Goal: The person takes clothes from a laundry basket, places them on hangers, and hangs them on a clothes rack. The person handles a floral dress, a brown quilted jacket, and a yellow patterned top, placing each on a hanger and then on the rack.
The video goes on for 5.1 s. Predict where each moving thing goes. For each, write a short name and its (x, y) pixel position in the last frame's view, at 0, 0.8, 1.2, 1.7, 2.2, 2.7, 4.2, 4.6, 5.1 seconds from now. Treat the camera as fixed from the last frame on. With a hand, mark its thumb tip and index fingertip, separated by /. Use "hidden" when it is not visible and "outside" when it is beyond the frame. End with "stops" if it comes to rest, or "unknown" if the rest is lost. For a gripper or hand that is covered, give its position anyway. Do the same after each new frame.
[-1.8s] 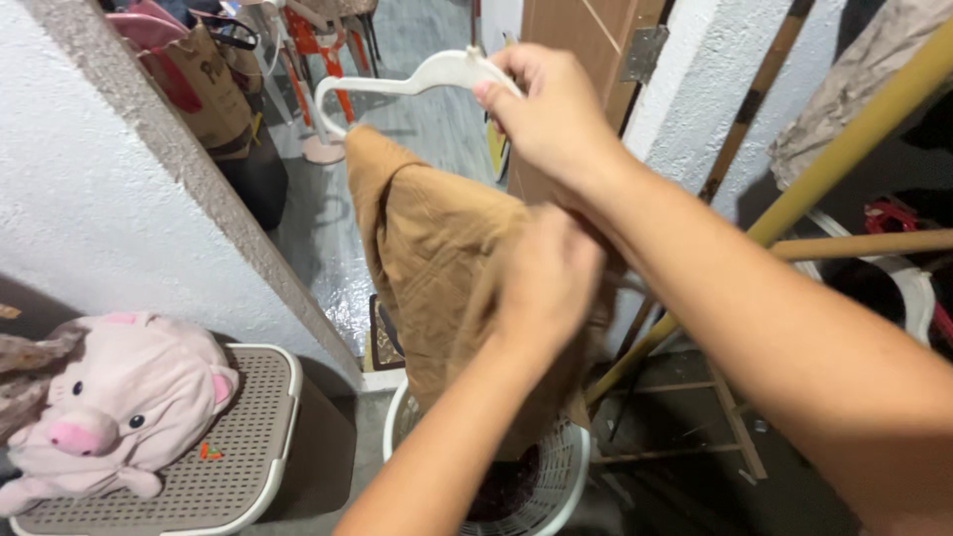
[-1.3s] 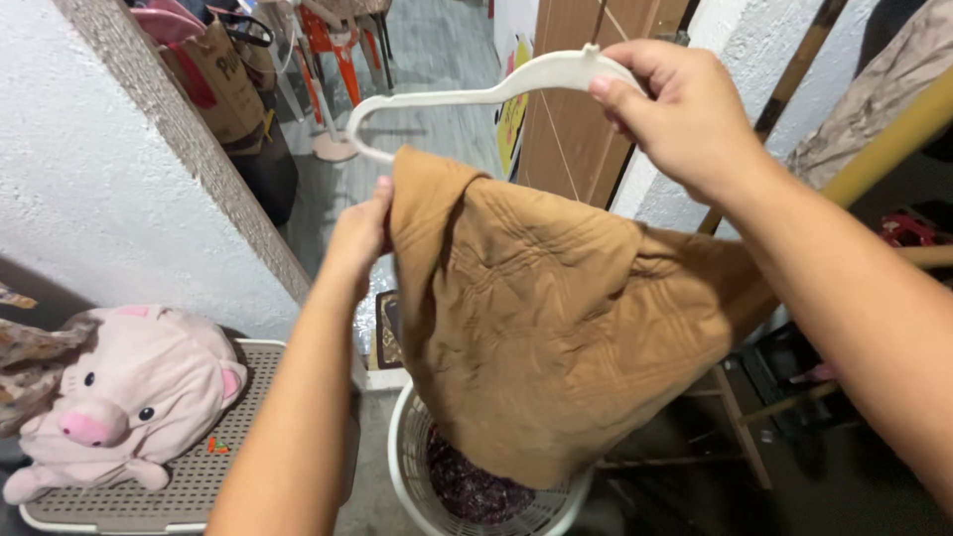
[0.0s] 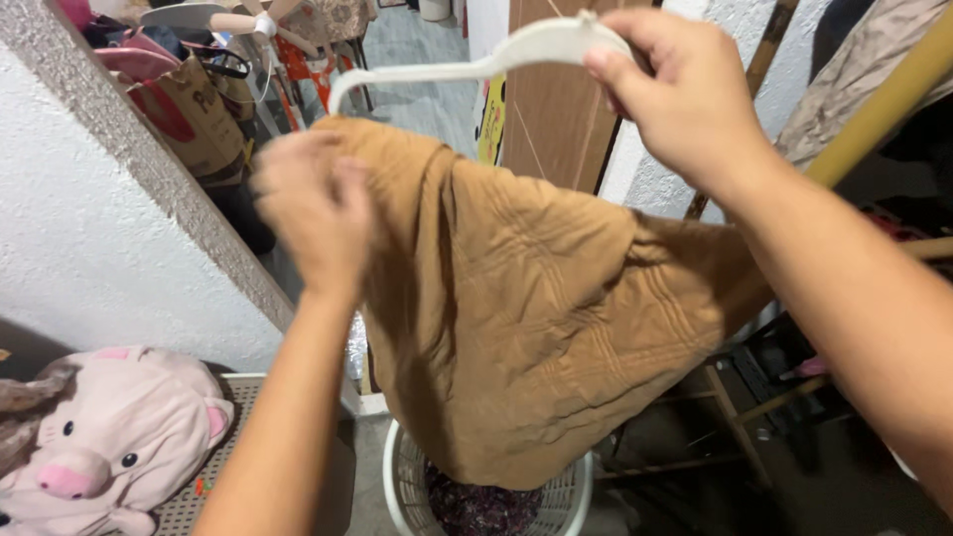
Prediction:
brown quilted cloth: (521, 305) (608, 248) outside hidden hidden (638, 303) stops
white hanger: (566, 42) outside hidden hidden hidden hidden hidden hidden hidden
dark floral dress: (484, 506) hidden hidden hidden hidden hidden (473, 403) (474, 415) (468, 433)
left hand: (353, 177)/(331, 149) (566, 85)/(536, 54) outside unknown
right hand: (592, 61)/(581, 49) outside unknown

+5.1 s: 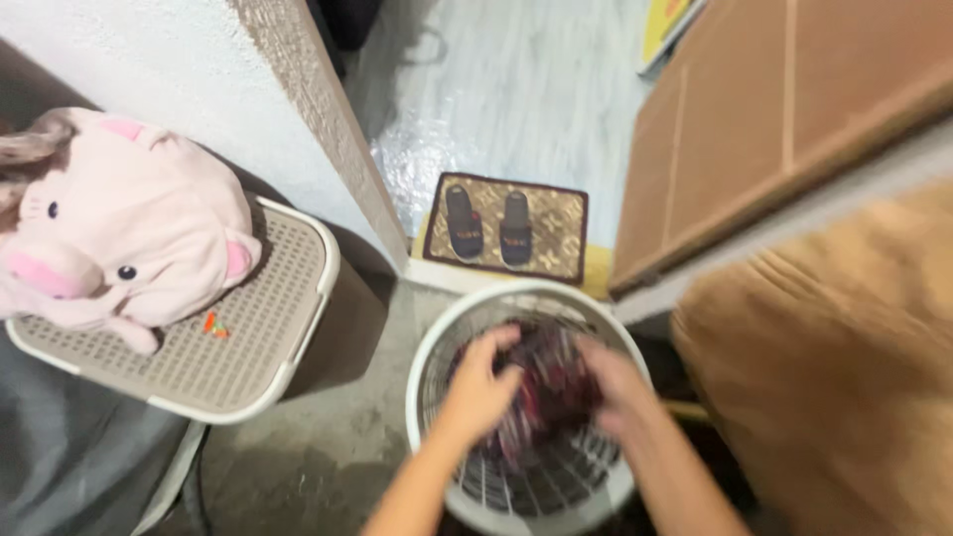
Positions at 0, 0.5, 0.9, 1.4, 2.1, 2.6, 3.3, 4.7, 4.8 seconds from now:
dark floral dress: (539, 384) (571, 360) (643, 499) (689, 421) outside (578, 429) outside (569, 535) outside
left hand: (519, 368)/(515, 329) (509, 269)/(533, 218) (734, 358)/(822, 243) (404, 262)/(438, 257) (782, 487)/(767, 373) (633, 281)/(663, 314) (842, 459)/(835, 369) unknown
right hand: (577, 345)/(567, 343) (718, 231)/(672, 207) (823, 344)/(802, 273) outside (802, 392)/(791, 410) (587, 410)/(616, 402) (891, 421)/(929, 335) (924, 406)/(890, 372) outside

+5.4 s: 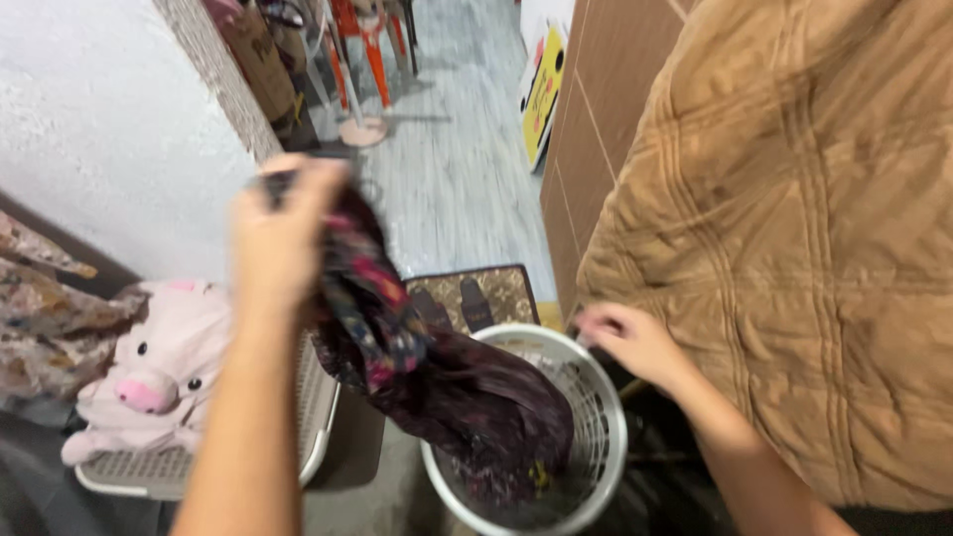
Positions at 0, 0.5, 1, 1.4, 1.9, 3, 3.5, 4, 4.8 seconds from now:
dark floral dress: (424, 365) (493, 374) (447, 303) (468, 263) (522, 343) (541, 360) (520, 392) (523, 390) (542, 353)
left hand: (345, 157)/(340, 171) (503, 229)/(470, 228) (288, 120)/(267, 126) (214, 90)/(245, 115) (516, 180)/(509, 159) (471, 364)/(463, 353) (487, 372)/(471, 345) (516, 315)/(507, 302) (503, 306)/(489, 280)
right hand: (587, 334)/(579, 323) (497, 270)/(509, 251) (615, 278)/(620, 275) (630, 139)/(624, 124) (524, 247)/(511, 206) (597, 294)/(588, 283) (504, 333)/(508, 328) (517, 322)/(517, 283) (557, 263)/(563, 248)

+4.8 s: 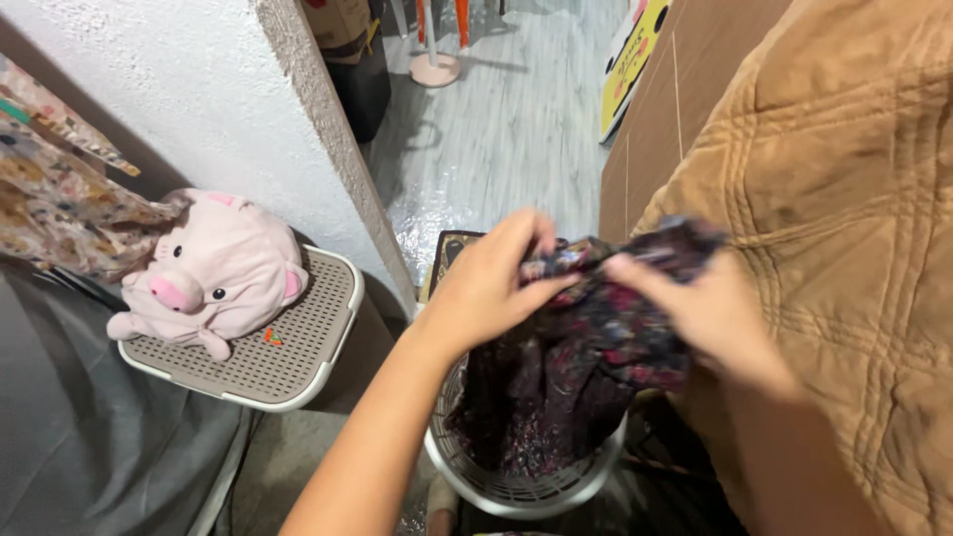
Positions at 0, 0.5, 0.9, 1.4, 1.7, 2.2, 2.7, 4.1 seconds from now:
dark floral dress: (573, 350) (567, 361) (622, 309) (564, 345) (614, 327) (578, 357) (619, 333) (632, 344)
left hand: (545, 290)/(538, 259) (549, 285)/(558, 249) (371, 293)/(377, 283) (553, 276)/(550, 243) (453, 325)/(446, 326) (571, 287)/(570, 278) (445, 304)/(450, 307) (647, 333)/(657, 297)
right hand: (618, 261)/(629, 246) (578, 306)/(580, 267) (825, 187)/(833, 172) (580, 288)/(600, 252) (695, 239)/(730, 211) (582, 311)/(590, 289) (721, 250)/(716, 236) (694, 331)/(710, 288)

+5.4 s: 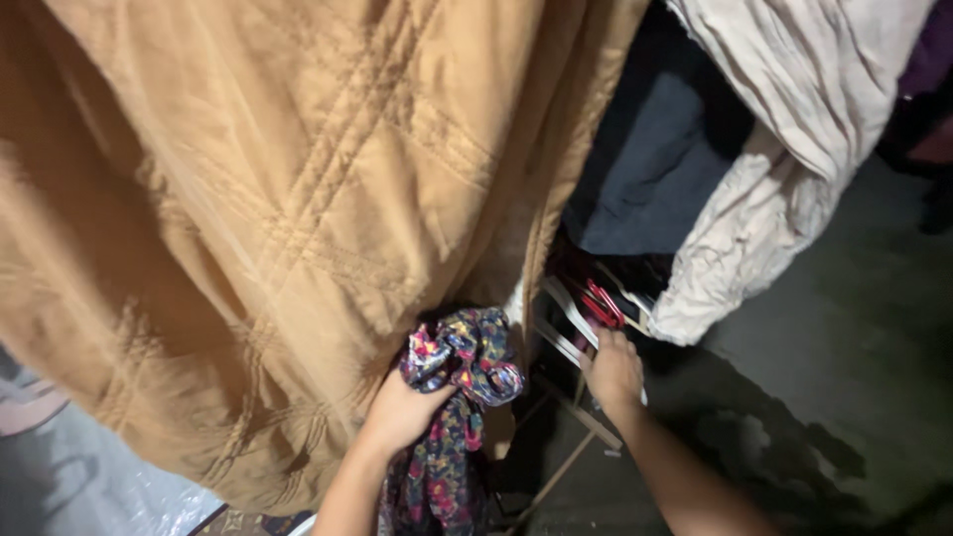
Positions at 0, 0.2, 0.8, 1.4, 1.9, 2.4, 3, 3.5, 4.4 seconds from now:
dark floral dress: (454, 409) (461, 410) (453, 437) (411, 510) outside outside outside outside outside
white hanger: (573, 331) (569, 332) (575, 344) (613, 498) outside outside outside outside outside
left hand: (456, 384)/(448, 352) (460, 384)/(451, 355) (460, 401)/(454, 367) (403, 468)/(418, 438) (264, 488)/(281, 470) outside outside outside outside/(167, 526)
right hand: (585, 356)/(598, 335) (592, 357)/(599, 344) (604, 374)/(601, 357) outside outside outside outside outside outside

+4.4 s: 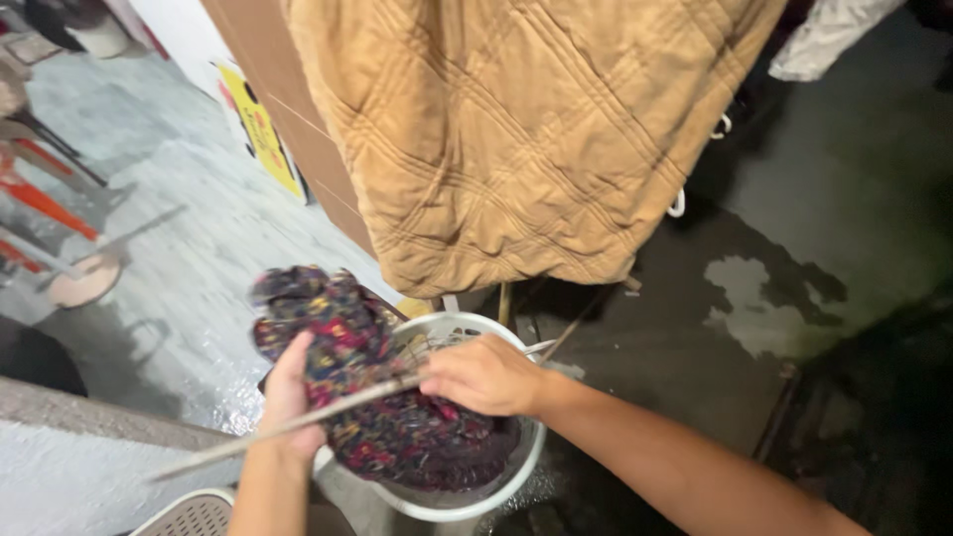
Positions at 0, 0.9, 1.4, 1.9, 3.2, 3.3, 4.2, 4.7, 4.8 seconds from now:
dark floral dress: (380, 390) (437, 431) (437, 419) hidden (381, 305) (378, 283) (418, 352) (372, 383) (383, 384)
white hanger: (395, 387) (440, 406) (438, 431) (470, 468) (474, 333) (475, 385) (406, 153) (337, 212) (338, 182)
left hand: (312, 333)/(341, 328) (328, 433)/(347, 344) (383, 389)/(413, 362) unknown
right hand: (425, 388)/(423, 379) (477, 388)/(470, 378) (471, 421)/(451, 414) (482, 463)/(473, 460) (504, 314)/(510, 322) (515, 353)/(512, 354) (436, 144)/(435, 164) (377, 215)/(372, 219) (382, 183)/(380, 185)

